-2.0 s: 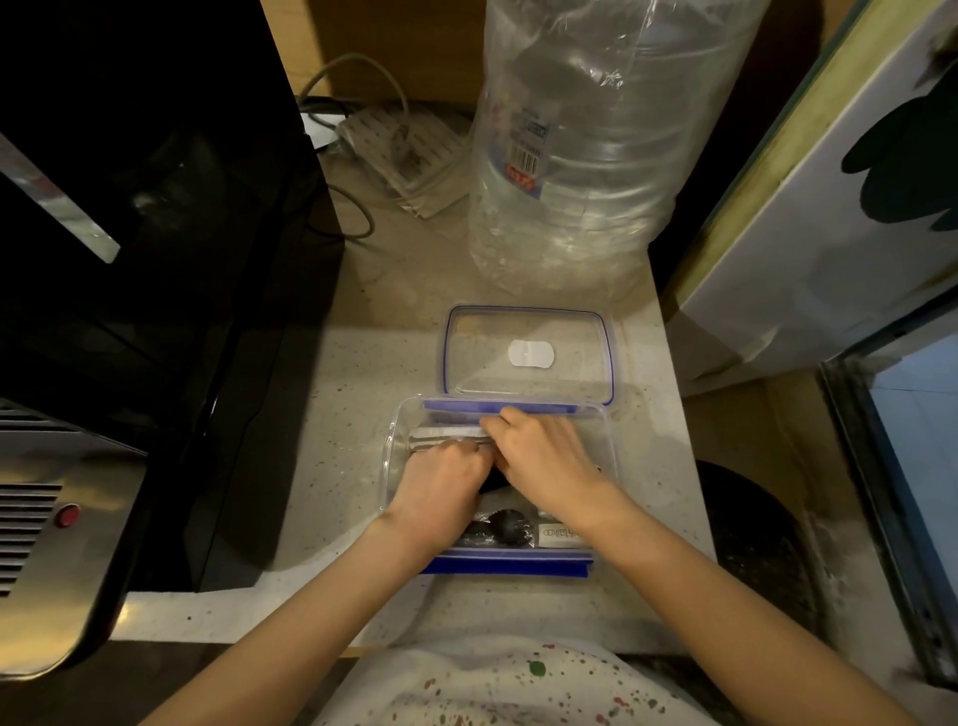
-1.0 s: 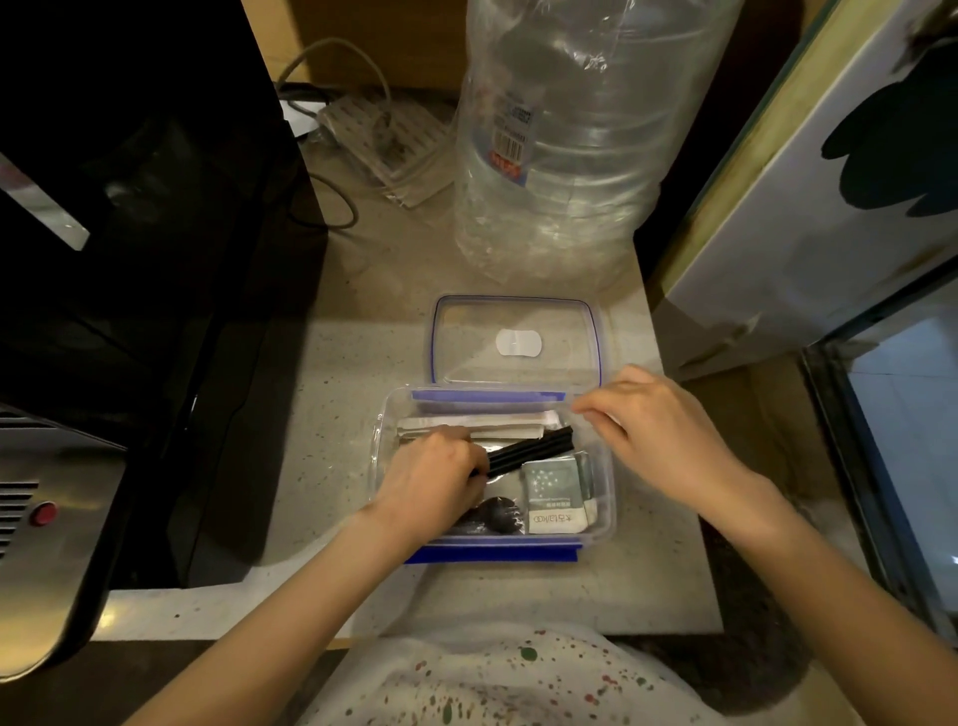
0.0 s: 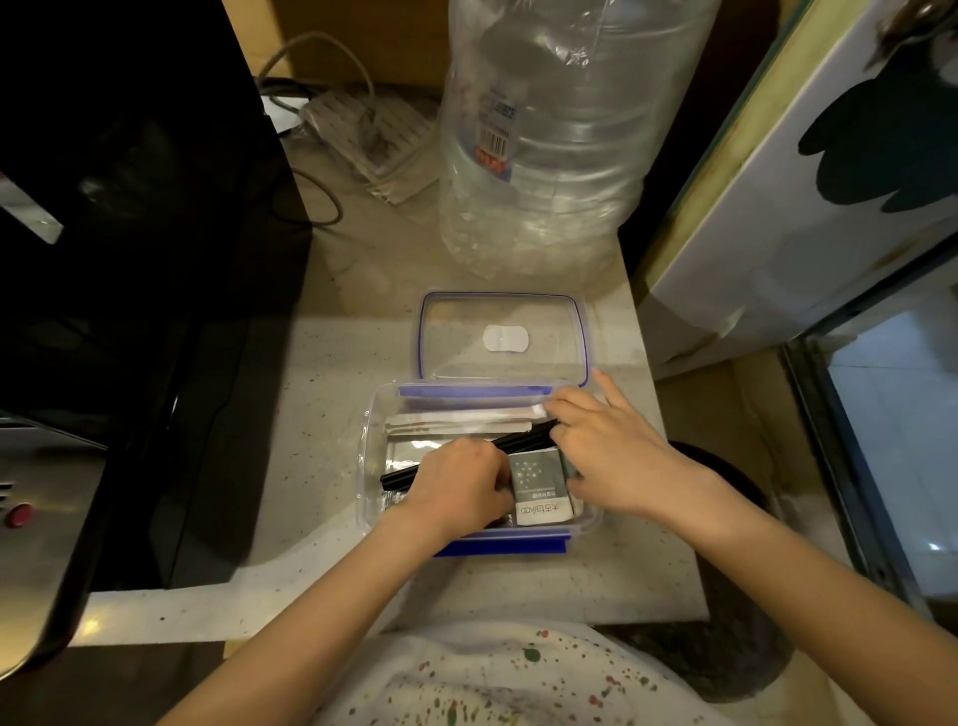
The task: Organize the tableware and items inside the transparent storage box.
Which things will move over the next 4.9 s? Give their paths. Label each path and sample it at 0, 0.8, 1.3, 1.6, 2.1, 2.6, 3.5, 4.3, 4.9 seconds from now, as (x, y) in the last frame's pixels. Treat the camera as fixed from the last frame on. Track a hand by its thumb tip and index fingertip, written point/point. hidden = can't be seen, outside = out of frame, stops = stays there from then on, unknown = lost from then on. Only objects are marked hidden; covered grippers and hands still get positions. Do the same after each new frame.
green and white packets: (540, 486) (543, 492) (552, 494) (543, 495) (550, 487) (554, 494) (558, 489) (562, 484) (558, 494)
left hand: (510, 481)/(502, 487) (534, 484)/(503, 495) (523, 492)/(521, 496) (520, 508)/(517, 499) (555, 543)/(522, 519) (559, 546)/(527, 511) (562, 541)/(530, 523) (570, 548)/(531, 509) (563, 548)/(533, 521)
right hand: (561, 470)/(546, 445) (565, 420)/(559, 431) (561, 445)/(547, 450) (544, 462)/(537, 451) (546, 469)/(533, 438) (560, 472)/(549, 448) (569, 479)/(567, 457) (564, 501)/(557, 454) (519, 458)/(541, 459)

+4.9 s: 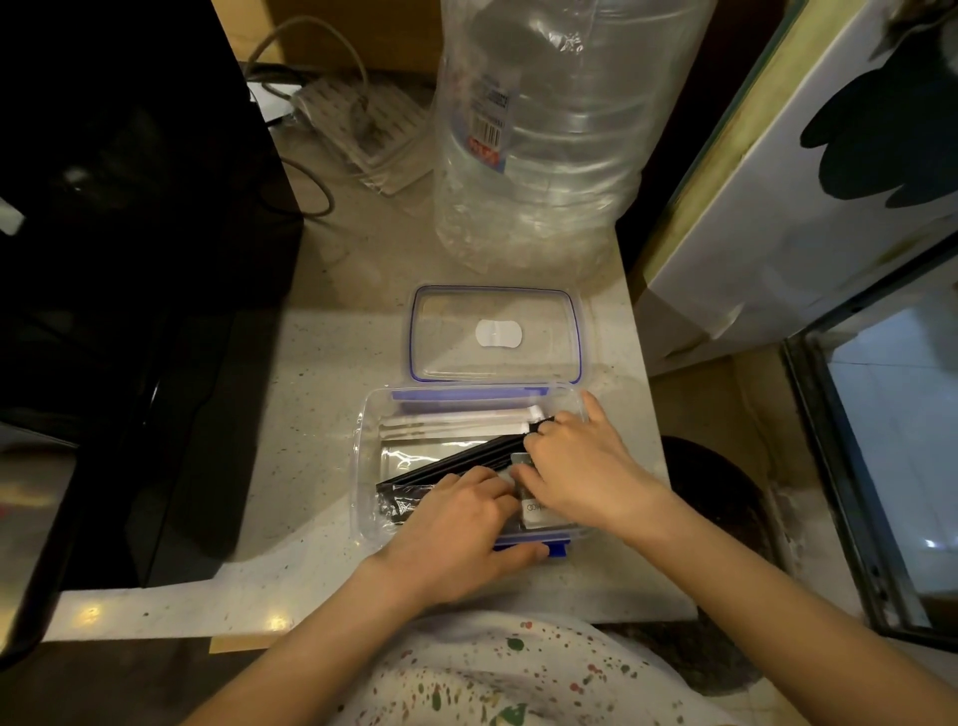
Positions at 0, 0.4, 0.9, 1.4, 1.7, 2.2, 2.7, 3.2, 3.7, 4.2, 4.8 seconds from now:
black spoon in clear wrapper: (437, 507) (437, 507) (468, 511) (459, 517) (449, 514) (443, 517) (444, 513) (453, 511) stops
left hand: (550, 548)/(522, 519) (546, 547)/(512, 533) (478, 477)/(469, 487) (438, 493)/(456, 504) (443, 487)/(436, 500) (431, 471)/(417, 478) (429, 471)/(422, 478) (441, 460)/(445, 452) (451, 448)/(448, 445) (461, 452)/(459, 444) (406, 334)/(399, 344)
right hand: (508, 455)/(532, 457) (510, 453)/(524, 435) (515, 448)/(527, 438) (484, 502)/(471, 476) (451, 511)/(466, 492) (451, 513)/(456, 500) (463, 503)/(450, 484) (543, 413)/(531, 402) (518, 422)/(508, 427) (489, 427)/(488, 425) (582, 336)/(585, 339)

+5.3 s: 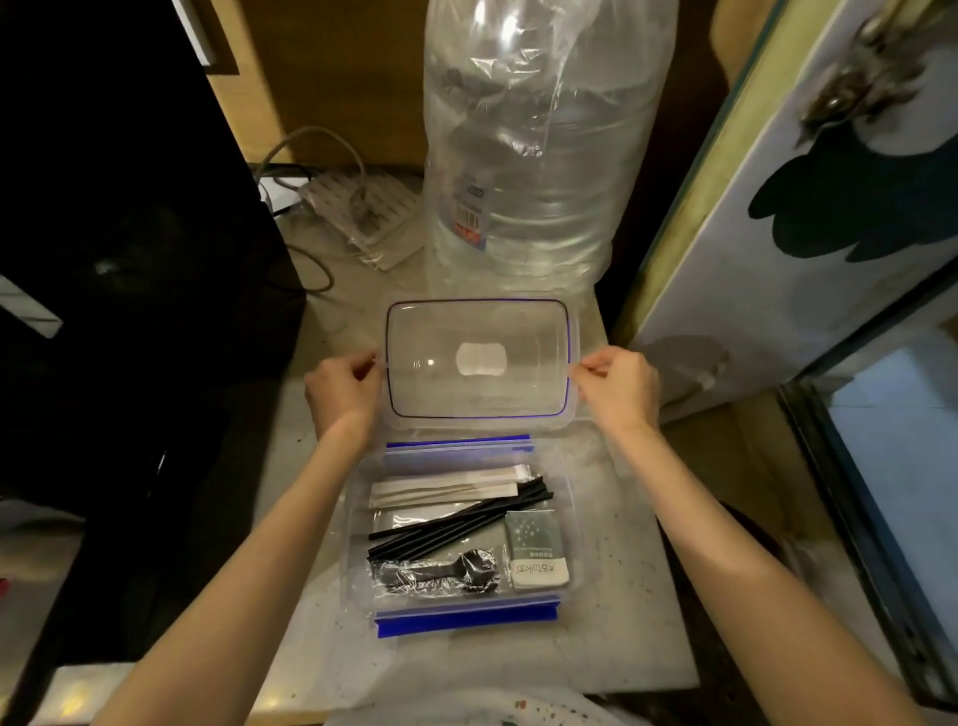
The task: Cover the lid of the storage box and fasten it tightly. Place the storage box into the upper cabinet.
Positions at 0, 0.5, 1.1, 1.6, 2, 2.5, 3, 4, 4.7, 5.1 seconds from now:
clear storage box with blue latches: (464, 531) (464, 531) (464, 531) (464, 531) (464, 531) (464, 531) (464, 531) (470, 529) (469, 525) (487, 467)
clear lid with blue rim: (481, 359) (473, 452) (468, 522) (466, 518) (466, 520) (464, 524) (464, 528) (468, 517) (467, 516) (486, 458)
bunch of black straws: (460, 522) (460, 522) (460, 522) (460, 522) (460, 522) (460, 522) (460, 522) hidden hidden (475, 478)
left hand: (378, 360)/(367, 348) (346, 455)/(358, 447) (361, 542)/(345, 509) (366, 545)/(363, 519) (449, 663)/(437, 563) (431, 634)/(434, 564) (431, 632)/(440, 577) (456, 446)/(424, 428) (455, 453)/(432, 418) (441, 543)/(377, 409)
right hand: (577, 364)/(580, 366) (587, 422)/(584, 407) (563, 504)/(576, 464) (560, 500)/(567, 462) (483, 639)/(481, 552) (499, 627)/(482, 555) (492, 631)/(478, 568) (454, 459)/(480, 419) (454, 453)/(485, 437) (543, 426)/(560, 430)

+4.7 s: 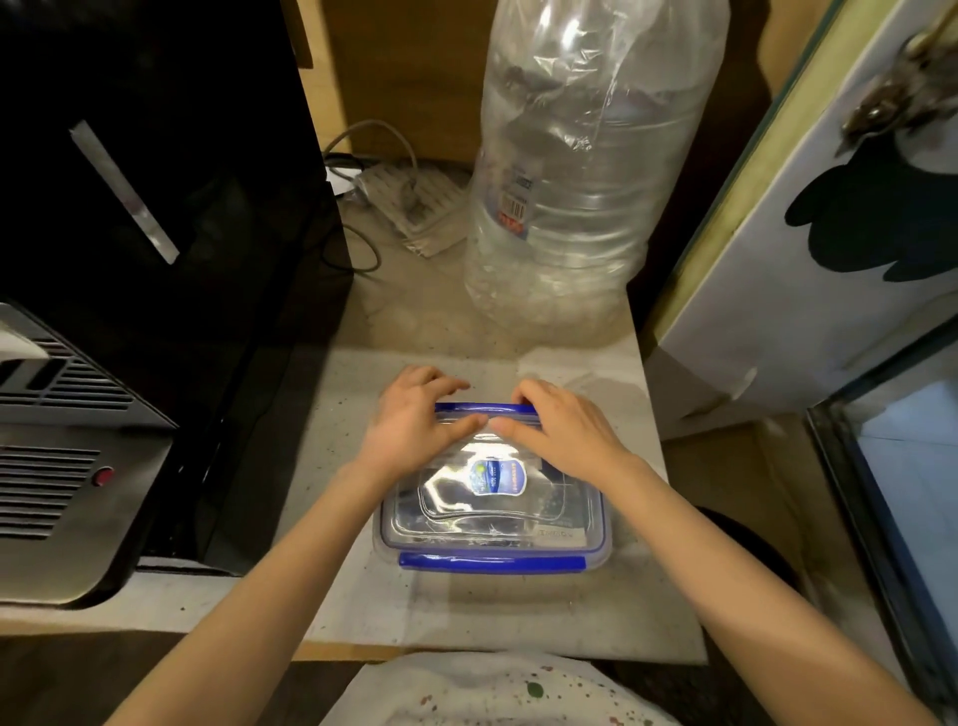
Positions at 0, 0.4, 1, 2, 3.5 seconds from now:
clear storage box with blue latches: (494, 493) (515, 441) (525, 398) hidden hidden
clear lid with blue rim: (495, 477) (517, 425) (528, 362) hidden hidden
bunch of black straws: hidden (505, 447) (516, 392) hidden hidden
left hand: (491, 415)/(468, 388) (474, 490)/(420, 373) (499, 489)/(443, 333) unknown
right hand: (488, 418)/(517, 410) (572, 403)/(587, 411) (610, 380)/(595, 372) unknown

